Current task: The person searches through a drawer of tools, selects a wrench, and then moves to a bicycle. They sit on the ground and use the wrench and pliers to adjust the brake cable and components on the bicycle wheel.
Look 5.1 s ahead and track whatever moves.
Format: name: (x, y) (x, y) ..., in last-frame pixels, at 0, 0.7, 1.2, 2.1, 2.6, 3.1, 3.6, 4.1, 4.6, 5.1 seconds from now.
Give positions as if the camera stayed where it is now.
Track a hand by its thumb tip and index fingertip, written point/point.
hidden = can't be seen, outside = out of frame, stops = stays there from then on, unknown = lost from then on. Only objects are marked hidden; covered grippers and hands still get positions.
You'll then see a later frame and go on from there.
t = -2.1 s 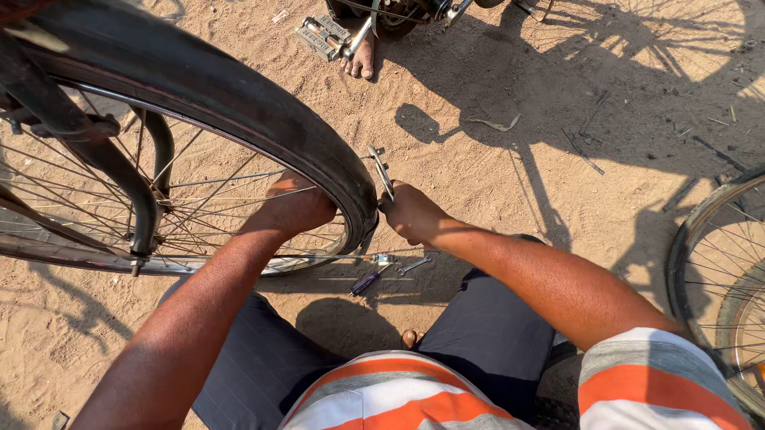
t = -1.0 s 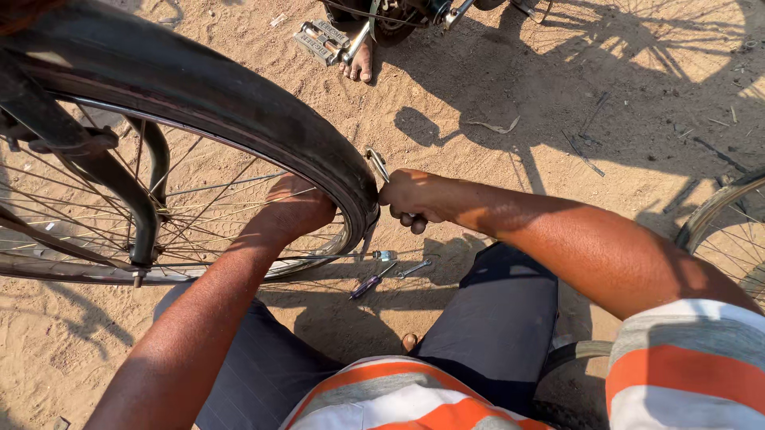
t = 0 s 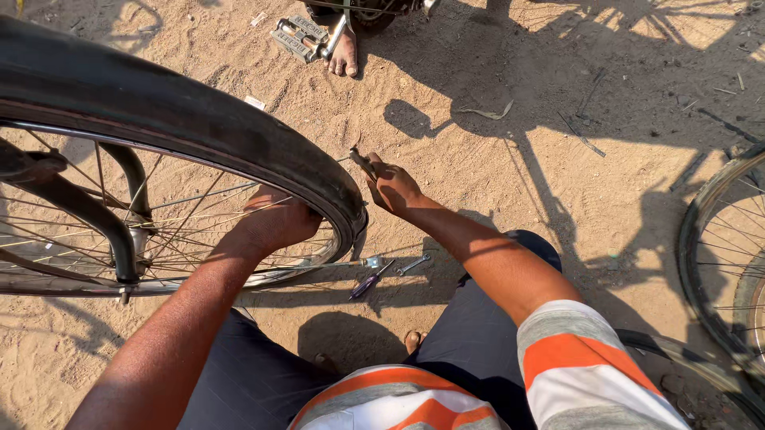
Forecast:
metal pliers: (366, 167) (375, 176) (374, 169) (371, 176) stops
left hand: (314, 203)/(312, 195) (317, 202)/(316, 203) (320, 202)/(320, 201) (319, 198)/(313, 203) (318, 208)/(327, 188) (317, 205)/(318, 207) (303, 206)/(302, 202) (300, 199)/(294, 191) (320, 201)/(316, 206) (319, 200)/(322, 194)
right hand: (364, 180)/(361, 170) (370, 193)/(377, 202) (383, 194)/(375, 191) (370, 187)/(372, 177) (376, 199)/(361, 184) (375, 197)/(386, 210) (377, 188)/(375, 177) (380, 212)/(380, 208) (362, 199)/(384, 209) (369, 199)/(390, 205)

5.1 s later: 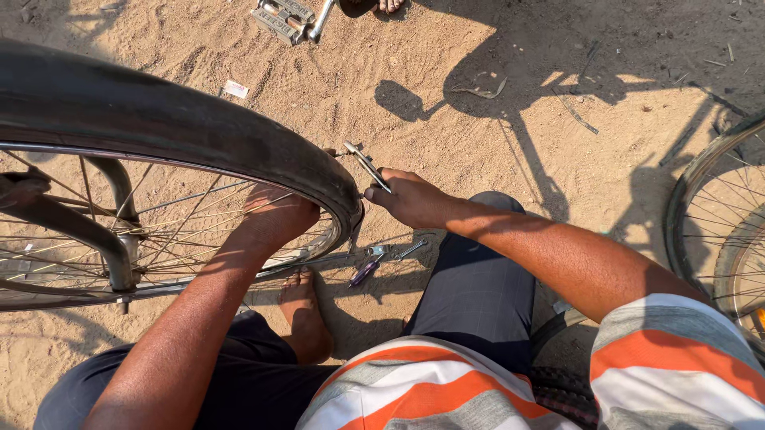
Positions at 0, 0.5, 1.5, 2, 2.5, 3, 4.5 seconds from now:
metal pliers: (372, 170) (368, 172) (369, 163) (365, 168) (354, 153) (367, 164) (366, 167)
left hand: (315, 196)/(317, 190) (316, 195)/(308, 199) (318, 201)/(314, 199) (316, 195)/(312, 196) (316, 187)/(331, 146) (318, 189)/(321, 187) (316, 189)/(312, 192)
right hand: (367, 194)/(387, 198) (367, 188)/(368, 183) (371, 191)/(379, 200) (366, 187)/(364, 173) (348, 155)/(346, 141) (371, 190)/(378, 196) (369, 183)/(372, 181)

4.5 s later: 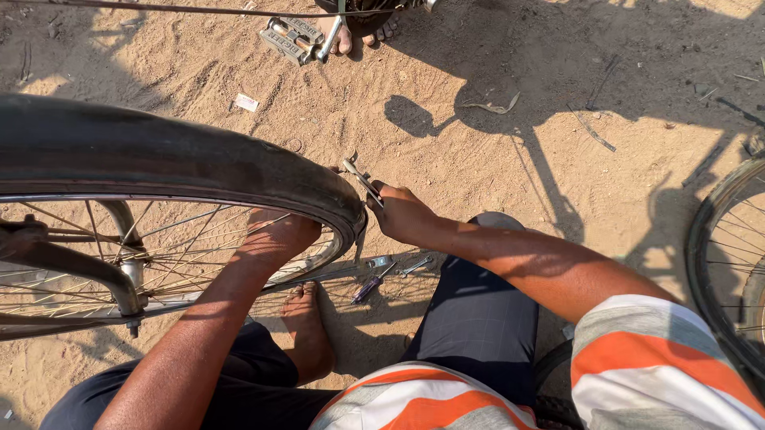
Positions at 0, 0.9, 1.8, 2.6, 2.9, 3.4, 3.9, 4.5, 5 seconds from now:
metal pliers: (367, 186) (422, 186) (394, 176) (391, 186) (387, 169) (407, 177) (393, 183) (391, 186) (392, 177)
left hand: (315, 209)/(311, 212) (318, 208)/(329, 176) (317, 213)/(344, 181) (320, 223)/(316, 216) (320, 220)/(330, 199) (321, 218)/(338, 188) (323, 214)/(348, 180) (319, 226)/(336, 194) (322, 219)/(347, 180)
right hand: (369, 203)/(373, 200) (417, 205)/(417, 203) (412, 183)/(411, 181) (404, 198)/(423, 196) (416, 151)/(416, 148) (425, 197)/(427, 201) (414, 197)/(416, 195) (411, 199)/(424, 196) (416, 181)/(416, 168)

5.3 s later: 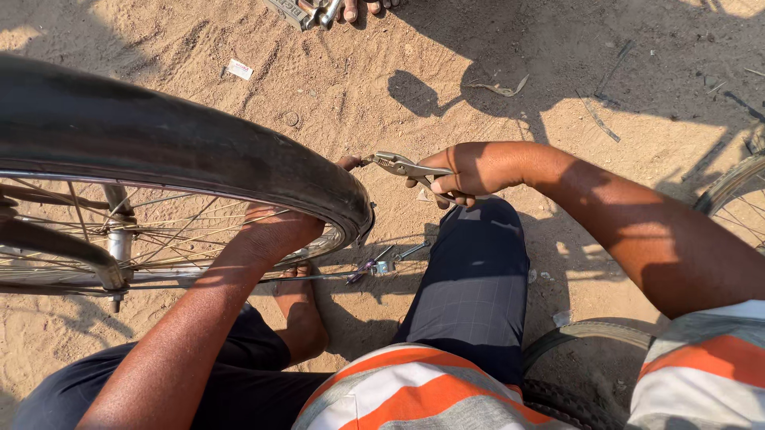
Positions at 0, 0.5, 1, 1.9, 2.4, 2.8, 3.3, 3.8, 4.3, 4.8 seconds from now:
metal pliers: (409, 168) (407, 166) (399, 158) (398, 174) (401, 171) (399, 162) (396, 165) (397, 159) (392, 200) (392, 200)
left hand: (325, 199)/(351, 160) (319, 211)/(319, 194) (324, 203)/(343, 169) (323, 208)/(328, 195) (326, 202)/(345, 171) (320, 211)/(318, 199) (326, 207)/(323, 197) (311, 213)/(307, 200) (324, 208)/(333, 190) (323, 209)/(317, 201)
right hand: (437, 191)/(414, 187) (425, 174)/(416, 187) (422, 167)/(424, 187) (416, 186)/(420, 184) (423, 185)/(410, 193) (419, 174)/(414, 185) (412, 180)/(442, 190) (430, 158)/(428, 144) (377, 178)/(366, 156) (368, 170)/(369, 158)

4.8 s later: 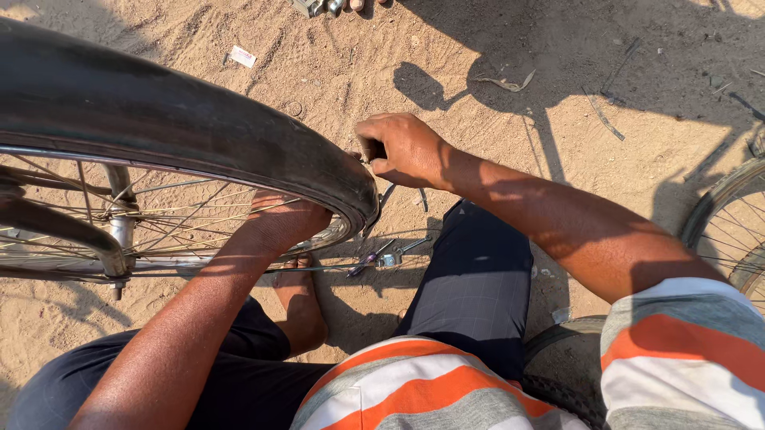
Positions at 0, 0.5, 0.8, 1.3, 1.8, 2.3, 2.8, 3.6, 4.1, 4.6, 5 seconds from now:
black bicycle mudguard: (209, 115) (209, 115) (209, 115) (209, 115) (209, 115) (233, 150) (242, 156) (247, 153) (277, 167) (284, 172) (285, 174)
thin metal mudguard stay rod: hidden hidden hidden (360, 156) (355, 172) stops
small rusty nut: (365, 161) (373, 154) (375, 154) (396, 163) (393, 168) (390, 177) stops
left hand: (327, 199)/(321, 191) (333, 192)/(353, 159) (334, 197)/(346, 171) (325, 199)/(340, 162) (325, 201)/(321, 177) (359, 281)/(348, 253) (374, 269)/(366, 276) (377, 252)/(366, 262) (377, 248)/(367, 250) (375, 251)/(366, 259) (375, 256)/(365, 260)
right hand: (375, 161)/(376, 149) (378, 158)/(379, 148) (379, 154)/(387, 143) (400, 160)/(403, 153) (391, 181)/(389, 175) (391, 231)/(393, 217) (390, 248)/(392, 233) (392, 234)/(395, 228) (392, 238)/(392, 225) (411, 218)/(408, 201) (411, 242)/(414, 243)

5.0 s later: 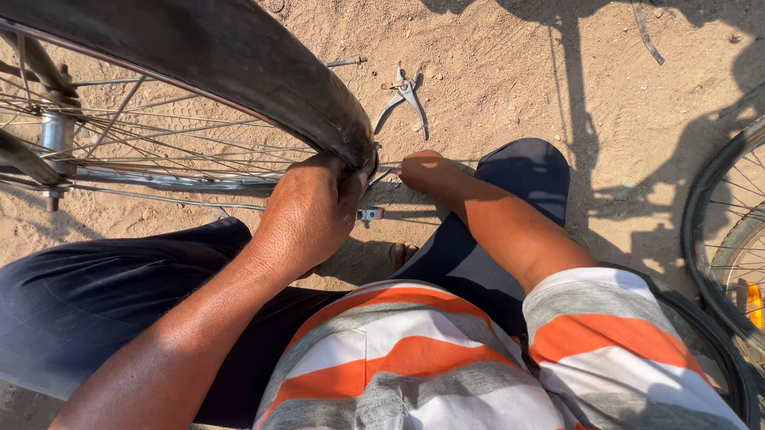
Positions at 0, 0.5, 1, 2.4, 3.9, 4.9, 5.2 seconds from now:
metal pliers: (404, 96) (404, 96) (398, 82) (222, 414) (87, 268) (106, 273) (96, 300)
black bicycle mudguard: (245, 57) (199, 28) (169, 22) (249, 29) (411, 75) (415, 81) (396, 94)
small silver wrench: hidden hidden hidden (496, 174) hidden hidden (470, 235)
left hand: (362, 176)/(351, 182) (360, 183)/(353, 186) (358, 186)/(351, 186) (302, 292)/(336, 274) (293, 205)/(295, 195) (283, 209)/(285, 187) (291, 257)/(298, 251)
right hand: (407, 173)/(411, 175) (397, 176)/(393, 176) (417, 104)/(421, 99) (404, 221)/(405, 188) (418, 237)/(422, 184) (416, 246)/(429, 199) (406, 243)/(427, 209)

